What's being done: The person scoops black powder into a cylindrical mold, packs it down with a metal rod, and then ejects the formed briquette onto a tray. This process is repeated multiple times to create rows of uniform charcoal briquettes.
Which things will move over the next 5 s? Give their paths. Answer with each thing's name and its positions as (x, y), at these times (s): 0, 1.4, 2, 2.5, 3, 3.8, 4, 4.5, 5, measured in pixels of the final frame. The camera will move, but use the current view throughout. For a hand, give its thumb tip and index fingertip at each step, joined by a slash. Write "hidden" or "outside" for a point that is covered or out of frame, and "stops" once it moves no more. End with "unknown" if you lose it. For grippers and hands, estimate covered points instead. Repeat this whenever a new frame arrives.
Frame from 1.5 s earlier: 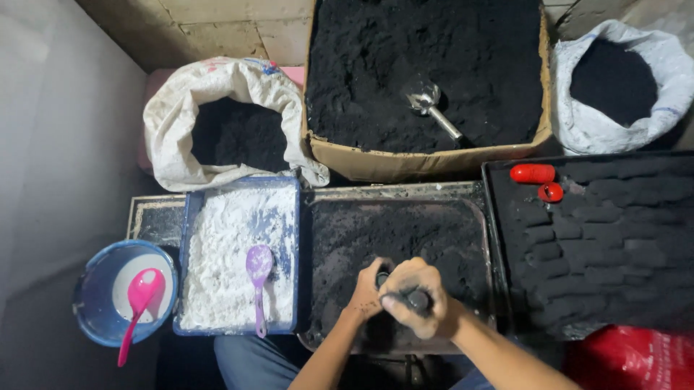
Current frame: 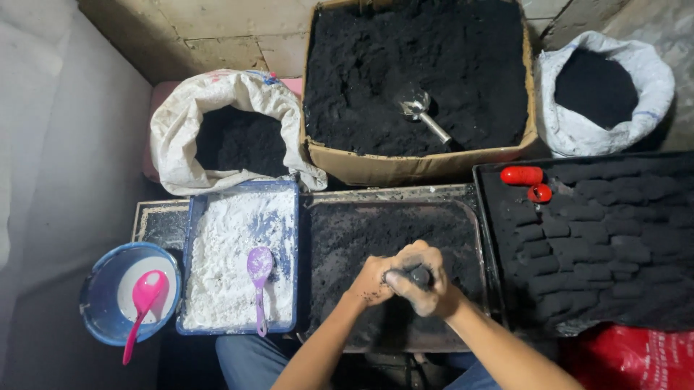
dark metal tamping rod: (415, 276) (413, 305) (409, 296) (404, 297) (402, 289) (397, 282) (385, 271) (413, 281) (424, 278)
left hand: (411, 282)/(396, 277) (390, 280)/(385, 278) (394, 282)/(387, 277) (395, 271)/(382, 285) (393, 272)/(383, 283) (391, 273)/(385, 265) (390, 278)/(384, 270) (398, 279)/(388, 275) (399, 271)/(387, 269)
right hand: (384, 275)/(400, 295) (402, 310)/(426, 333) (389, 299)/(411, 317) (378, 296)/(393, 314) (376, 289)/(389, 306) (362, 276)/(385, 307) (358, 264)/(379, 292) (389, 283)/(406, 301) (453, 284)/(454, 319)

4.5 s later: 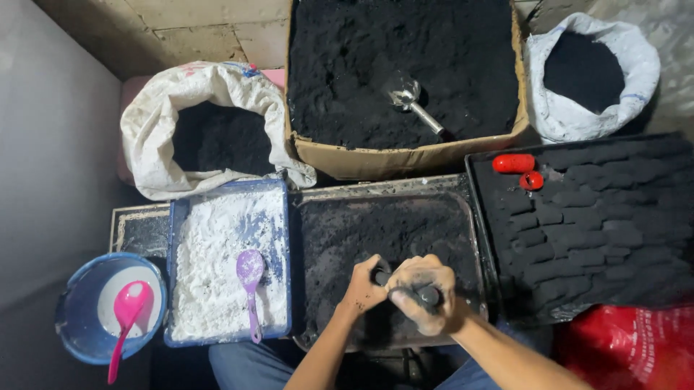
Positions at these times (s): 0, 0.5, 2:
dark metal tamping rod: (416, 290) (435, 297) (424, 309)
right hand: (391, 294)/(410, 311) (471, 308)/(470, 340) (469, 324)/(482, 356)

